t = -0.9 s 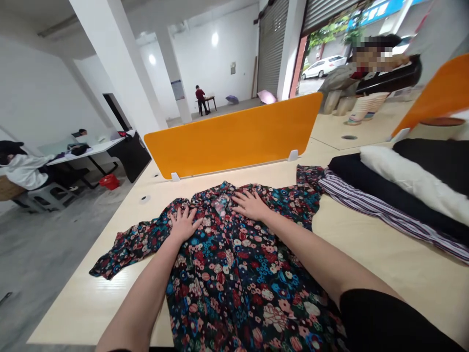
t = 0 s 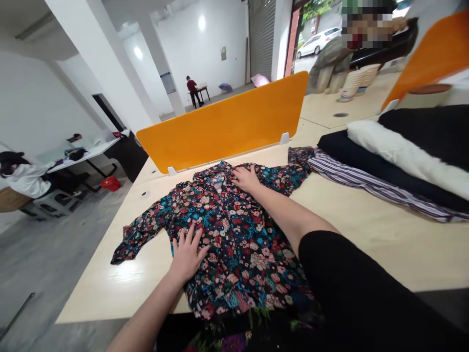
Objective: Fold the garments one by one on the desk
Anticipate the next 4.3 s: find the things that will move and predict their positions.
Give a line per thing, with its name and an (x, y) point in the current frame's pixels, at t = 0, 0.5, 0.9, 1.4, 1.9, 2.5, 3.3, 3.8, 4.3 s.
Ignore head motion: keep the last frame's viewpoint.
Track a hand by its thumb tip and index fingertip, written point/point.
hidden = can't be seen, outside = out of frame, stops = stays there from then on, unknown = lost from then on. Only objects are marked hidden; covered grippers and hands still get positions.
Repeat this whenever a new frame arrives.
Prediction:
left hand: (205, 245)/(202, 228) (195, 233)/(193, 220) (194, 281)/(182, 262) (150, 322)/(150, 341) (203, 327)/(215, 319) (186, 292)/(185, 267) (202, 348)/(207, 305) (190, 212)/(184, 201) (185, 199)/(181, 192)
right hand: (232, 178)/(231, 172) (253, 199)/(252, 188) (253, 217)/(251, 204) unknown

